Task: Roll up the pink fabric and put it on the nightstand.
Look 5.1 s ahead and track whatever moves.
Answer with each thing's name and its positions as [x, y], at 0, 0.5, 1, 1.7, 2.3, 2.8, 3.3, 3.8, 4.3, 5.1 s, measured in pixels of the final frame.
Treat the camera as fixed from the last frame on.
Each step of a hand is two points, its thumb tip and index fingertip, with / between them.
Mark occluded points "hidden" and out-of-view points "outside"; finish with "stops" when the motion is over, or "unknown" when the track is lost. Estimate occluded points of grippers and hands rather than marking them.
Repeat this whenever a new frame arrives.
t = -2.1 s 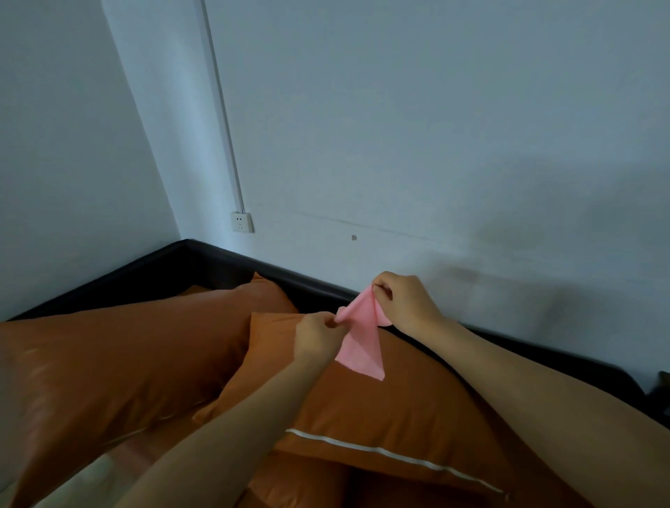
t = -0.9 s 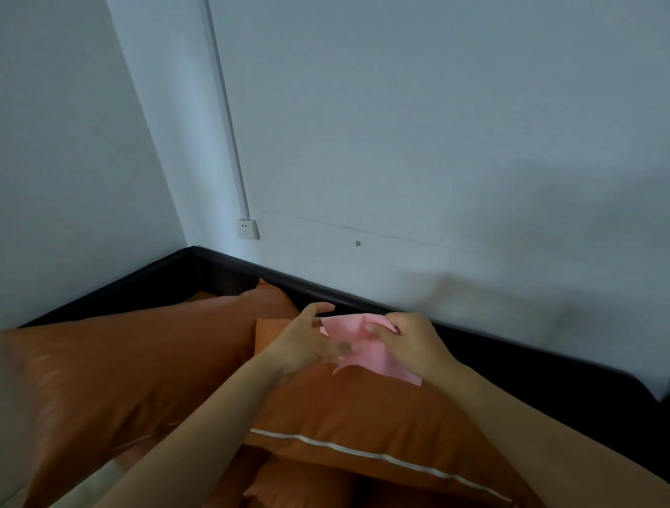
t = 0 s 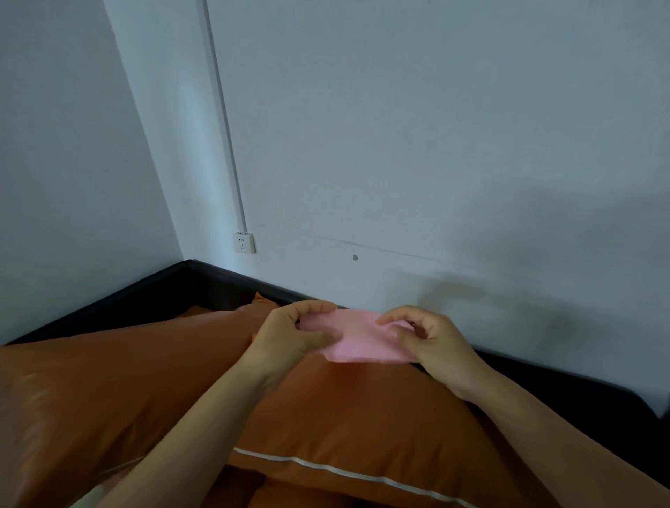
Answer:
pink fabric: [362, 336] [356, 340] [361, 330] [379, 331] [367, 338] [366, 332] [381, 317] [389, 316] [395, 313] [397, 308]
left hand: [341, 333]/[337, 308] [334, 355]/[325, 315] [330, 315]/[328, 325] [333, 306]/[347, 290] [330, 302]/[336, 312] [339, 296]/[330, 307] [356, 302]/[349, 293] [344, 290]/[340, 289] [346, 282]/[332, 295] [354, 276]/[364, 253]
right hand: [390, 327]/[376, 323] [388, 352]/[381, 319] [399, 321]/[400, 343] [421, 310]/[407, 297] [406, 312]/[398, 311] [411, 304]/[409, 316] [433, 292]/[439, 309] [446, 294]/[451, 297] [455, 281]/[461, 296] [454, 278]/[446, 282]

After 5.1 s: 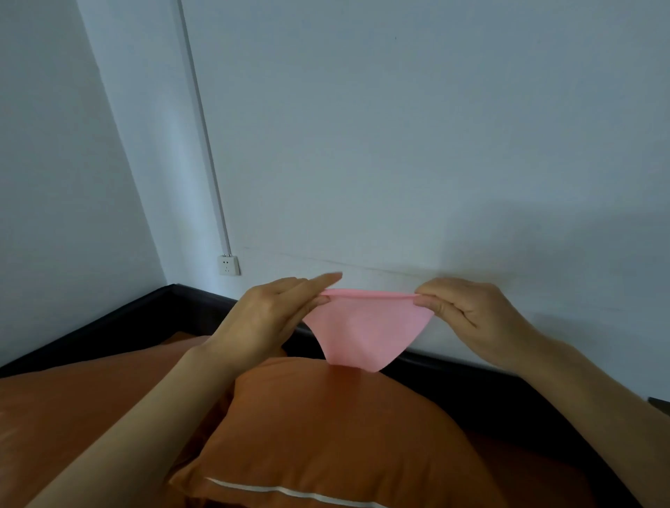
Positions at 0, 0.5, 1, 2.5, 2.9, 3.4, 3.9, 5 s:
pink fabric: [367, 326] [370, 322] [368, 326] [370, 339] [371, 318] [372, 324] [370, 323] [375, 338]
left hand: [325, 297]/[335, 274] [329, 287]/[322, 290] [324, 288]/[325, 286] [330, 297]/[322, 302] [334, 285]/[326, 283] [342, 296]/[329, 299] [333, 284]/[337, 279] [344, 302]/[331, 305]
right hand: [419, 295]/[414, 299] [426, 289]/[435, 304] [416, 294]/[435, 308] [413, 316]/[424, 313] [418, 278]/[435, 301] [413, 295]/[440, 308] [418, 286]/[418, 294] [419, 313]/[425, 308]

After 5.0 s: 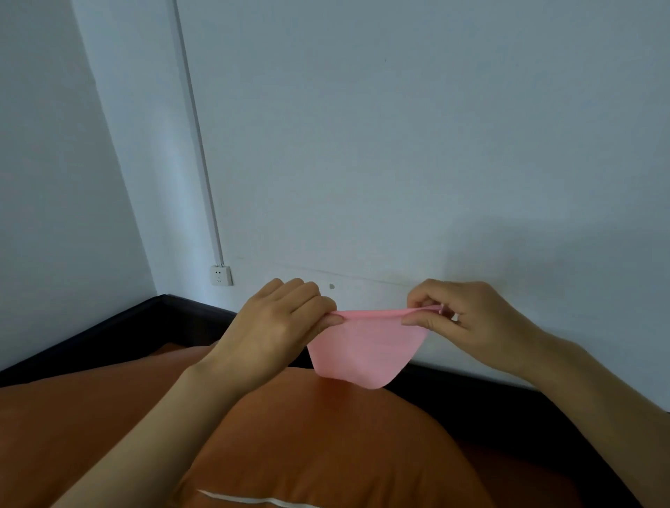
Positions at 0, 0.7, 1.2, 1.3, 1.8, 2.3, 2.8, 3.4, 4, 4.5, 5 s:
pink fabric: [365, 344] [356, 348] [353, 337] [353, 335] [345, 329] [343, 329] [344, 331] [347, 324] [355, 325] [358, 329] [356, 332]
left hand: [337, 309]/[324, 312] [324, 307]/[310, 313] [321, 305]/[318, 299] [320, 302]/[317, 295] [311, 295]/[309, 289] [308, 295]/[312, 287] [317, 298]/[313, 292] [328, 298]/[319, 292] [337, 287]/[331, 294] [340, 305]/[330, 297] [315, 295]/[334, 288]
right hand: [406, 319]/[412, 315] [392, 336]/[393, 328] [398, 313]/[404, 309] [398, 310]/[401, 307] [385, 304]/[392, 294] [388, 291]/[375, 290] [387, 285]/[381, 300] [386, 292]/[375, 288] [386, 291]/[401, 305] [392, 300]/[394, 302] [391, 310]/[387, 298]

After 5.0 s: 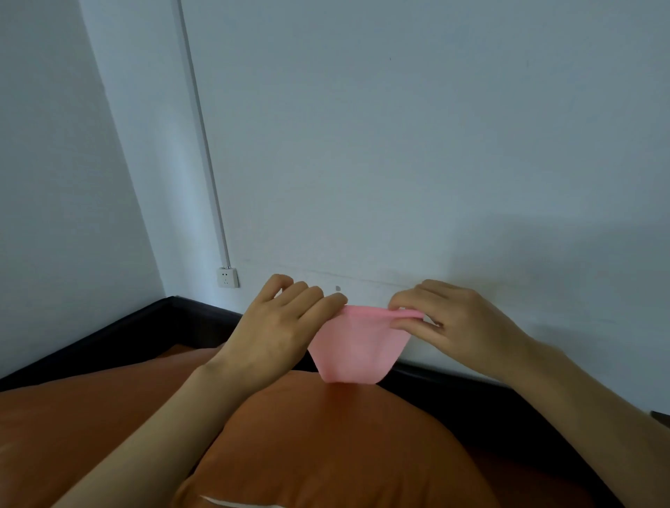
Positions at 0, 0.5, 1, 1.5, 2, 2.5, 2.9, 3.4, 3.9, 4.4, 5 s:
pink fabric: [358, 340] [364, 336] [369, 333] [370, 338] [370, 335] [365, 326] [341, 333] [306, 373] [331, 466] outside outside
left hand: [316, 302]/[335, 294] [340, 302]/[334, 300] [349, 301]/[345, 299] [362, 312]/[352, 303] [362, 318]/[349, 305] [345, 297]/[335, 276] [317, 298]/[314, 291] [269, 339]/[270, 328] [280, 441]/[283, 412] outside unknown
right hand: [394, 318]/[390, 305] [402, 307]/[388, 301] [412, 294]/[403, 295] [417, 306]/[412, 303] [415, 304]/[416, 300] [414, 284]/[406, 273] [394, 305]/[397, 298] [352, 348]/[352, 340] [382, 472]/[387, 442] outside unknown

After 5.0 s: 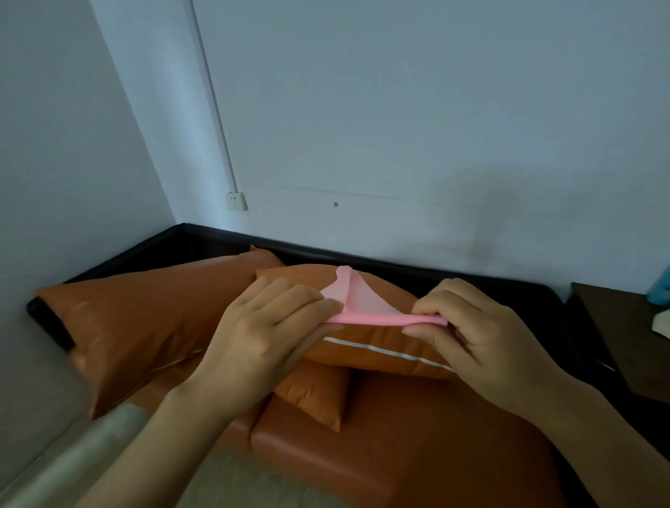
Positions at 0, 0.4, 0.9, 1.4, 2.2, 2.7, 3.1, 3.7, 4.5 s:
pink fabric: [362, 304] [345, 314] [347, 315] [341, 324] [337, 348] [333, 359] [325, 375] [296, 402] [341, 462]
left hand: [335, 319]/[337, 298] [317, 338]/[322, 321] [320, 332]/[324, 313] [326, 362]/[324, 341] [323, 386]/[324, 370] [316, 394]/[321, 384] [308, 442]/[309, 413] [262, 450]/[281, 427] outside/[314, 475]
right hand: [409, 324]/[410, 319] [386, 371]/[385, 340] [394, 343]/[391, 337] [389, 355]/[389, 344] [386, 396]/[385, 381] [375, 423]/[375, 390] [369, 446]/[361, 425] outside/[337, 465] outside

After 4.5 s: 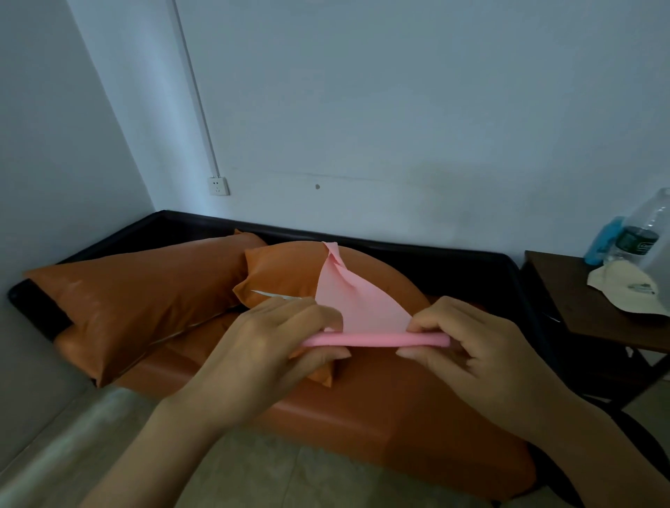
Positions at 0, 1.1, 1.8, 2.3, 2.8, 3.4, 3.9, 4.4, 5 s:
pink fabric: [361, 309] [377, 313] [363, 302] [361, 294] [361, 292] [357, 291] [371, 282] [380, 272] [383, 265]
left hand: [350, 351]/[343, 321] [355, 333]/[360, 319] [320, 317]/[324, 294] [322, 309]/[326, 275] [316, 297]/[322, 284] [313, 300]/[322, 280] [319, 281]/[315, 240] [322, 265]/[326, 251] [327, 251]/[330, 227]
right hand: [403, 349]/[403, 335] [430, 354]/[429, 328] [451, 317]/[441, 286] [448, 302]/[438, 301] [437, 307]/[428, 288] [439, 299]/[425, 285] [442, 289]/[435, 273] [456, 273]/[456, 243] [463, 257]/[460, 227]

